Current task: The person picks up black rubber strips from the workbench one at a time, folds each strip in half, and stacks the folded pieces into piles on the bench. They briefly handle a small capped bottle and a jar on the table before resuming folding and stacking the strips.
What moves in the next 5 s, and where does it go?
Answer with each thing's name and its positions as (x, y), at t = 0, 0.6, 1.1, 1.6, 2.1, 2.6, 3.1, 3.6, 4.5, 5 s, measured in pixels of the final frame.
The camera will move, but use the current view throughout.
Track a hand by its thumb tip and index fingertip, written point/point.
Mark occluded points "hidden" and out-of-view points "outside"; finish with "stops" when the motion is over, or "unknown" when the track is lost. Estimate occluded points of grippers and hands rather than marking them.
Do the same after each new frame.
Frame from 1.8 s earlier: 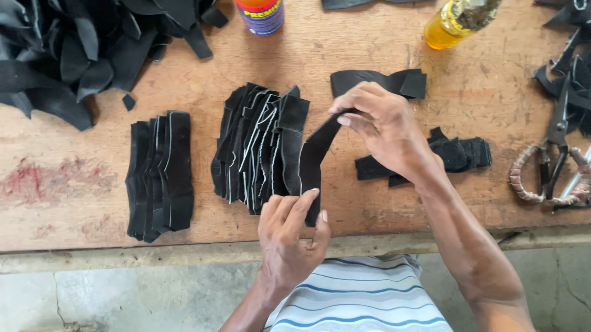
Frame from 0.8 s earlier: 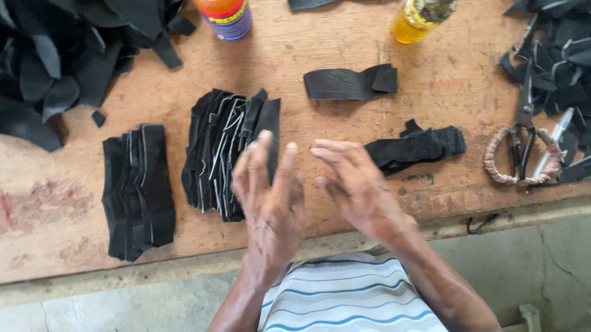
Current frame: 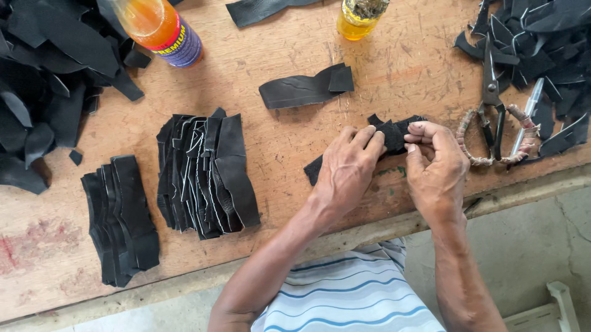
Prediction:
long black rubber strip: (380, 143) (380, 142) (373, 142) (320, 171) (339, 188) (334, 188) (329, 192) (326, 191) (331, 204) (334, 206)
small black rubber piece: (392, 136) (392, 136) (397, 134) (361, 133) (370, 159) (399, 145) (374, 160) (372, 161) (370, 170) (366, 171)
left hand: (378, 153)/(378, 132) (384, 152)/(376, 139) (381, 145)/(379, 136) (353, 128)/(365, 135) (356, 173)/(360, 170) (348, 163)/(357, 160) (344, 180)/(347, 171) (341, 174)/(346, 169) (350, 178)/(355, 172) (353, 181)/(355, 175)
right hand: (413, 142)/(414, 126) (399, 152)/(413, 126) (393, 148)/(411, 127) (392, 147)/(404, 126) (377, 153)/(379, 143) (406, 146)/(406, 135) (388, 155)/(381, 145) (381, 159)/(377, 142) (371, 167)/(371, 156) (364, 165)/(368, 152)

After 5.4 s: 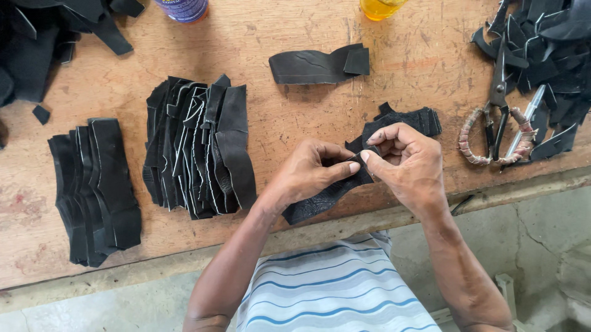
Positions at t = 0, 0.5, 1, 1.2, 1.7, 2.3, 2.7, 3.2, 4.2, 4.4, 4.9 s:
long black rubber strip: (327, 195) (326, 195) (325, 195) (325, 195) (325, 195) (325, 194) (327, 197) (356, 177) (366, 173) stops
small black rubber piece: (368, 157) (368, 156) (366, 161) (365, 161) (365, 162) (364, 163) (368, 160) (354, 132) (337, 137) stops
left hand: (356, 168)/(357, 163) (357, 168)/(356, 161) (354, 170)/(358, 163) (354, 170)/(359, 163) (354, 172)/(358, 166) (352, 170)/(355, 167) (349, 185)/(356, 167) (334, 144)/(339, 134) stops
right hand: (365, 153)/(372, 142) (365, 153)/(371, 142) (367, 158)/(370, 143) (365, 158)/(368, 143) (366, 159)/(367, 145) (363, 160)/(365, 147) (364, 155)/(364, 143) (362, 158)/(366, 125) (356, 153)/(354, 139) (353, 151)/(354, 134) (353, 150)/(355, 134)

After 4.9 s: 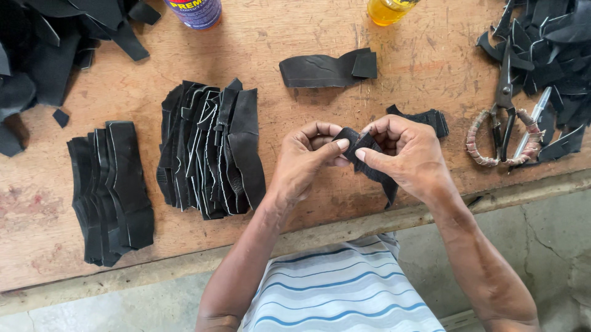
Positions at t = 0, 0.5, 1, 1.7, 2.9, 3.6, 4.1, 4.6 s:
left hand: (343, 143)/(343, 134) (350, 151)/(347, 127) (344, 139)/(346, 125) (344, 147)/(341, 118) (346, 143)/(349, 129) stops

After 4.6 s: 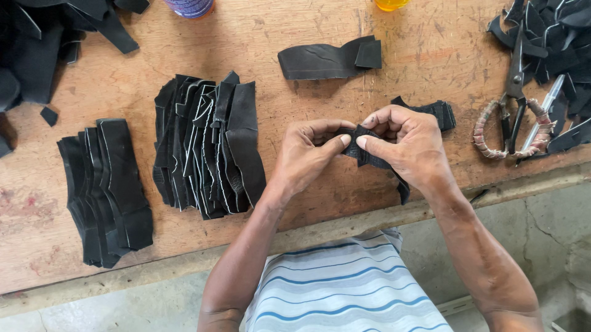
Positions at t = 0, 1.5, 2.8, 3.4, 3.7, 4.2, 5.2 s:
long black rubber strip: (386, 164) (368, 176) (329, 177) (256, 147) (246, 117) (248, 144) (248, 144)
curved black rubber piece: hidden hidden hidden (411, 123) (411, 123) (411, 123) (382, 122)
left hand: (349, 138)/(355, 125) (337, 148)/(342, 128) (286, 203)/(280, 202) (258, 200)/(247, 211) (268, 178)/(265, 139) (380, 149)/(386, 110) (381, 123)/(384, 83)
right hand: (361, 141)/(364, 126) (352, 157)/(351, 152) (360, 168)/(353, 151) (270, 119)/(257, 70) (259, 185)/(244, 130) (373, 146)/(370, 133) (430, 133)/(458, 106)

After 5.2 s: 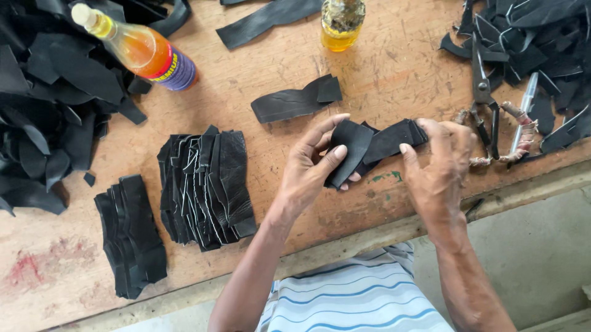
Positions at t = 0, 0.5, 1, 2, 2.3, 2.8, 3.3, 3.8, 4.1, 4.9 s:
curved black rubber piece: (349, 148) (346, 180) (318, 176) (313, 201) (313, 199) (311, 193) (310, 171) (311, 159) stops
curved black rubber piece: hidden (342, 196) (365, 182) (348, 161) (344, 164) (362, 150) stops
left hand: (346, 148)/(346, 113) (350, 175)/(339, 165) (317, 163)/(308, 164) (322, 181)/(325, 171) (320, 183)/(324, 174) (322, 190)/(324, 173) (322, 177)/(313, 160) (322, 166)/(326, 156) (323, 165)/(322, 151) (323, 165)/(322, 150)
right hand: (405, 149)/(421, 122) (353, 192)/(350, 165) (366, 176)/(368, 164) (368, 178)/(386, 134) (353, 196)/(344, 164) (360, 165)/(358, 150) (363, 172)/(364, 153) (352, 164)/(352, 154) (350, 160)/(351, 150) (350, 160)/(351, 149)

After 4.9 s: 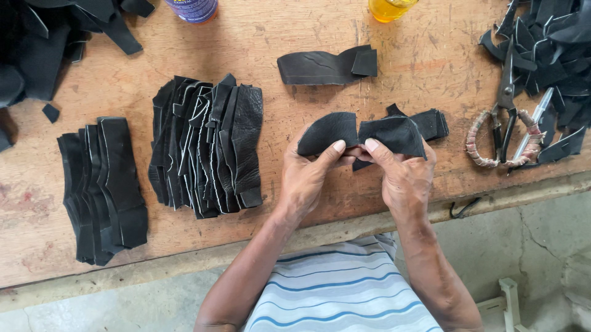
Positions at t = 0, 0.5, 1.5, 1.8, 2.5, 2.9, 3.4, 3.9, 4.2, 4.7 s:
curved black rubber piece: (392, 135) (392, 135) (382, 142) (373, 159) (373, 161) (372, 161) (371, 160) (369, 161) (371, 161) (371, 157)
left hand: (342, 143)/(341, 127) (343, 143)/(340, 125) (332, 147)/(332, 132) (332, 148)/(333, 137) (341, 155)/(338, 144) (342, 156)/(338, 142) (343, 156)/(339, 140) (342, 154)/(336, 136) (344, 150)/(339, 138) (343, 147)/(343, 140)
right hand: (371, 142)/(375, 131) (371, 141)/(376, 129) (394, 152)/(391, 132) (366, 168)/(370, 139) (358, 152)/(357, 153) (357, 152)/(356, 151) (357, 150)/(355, 152) (355, 152)/(354, 153) (354, 153)/(354, 151) (358, 148)/(358, 139)

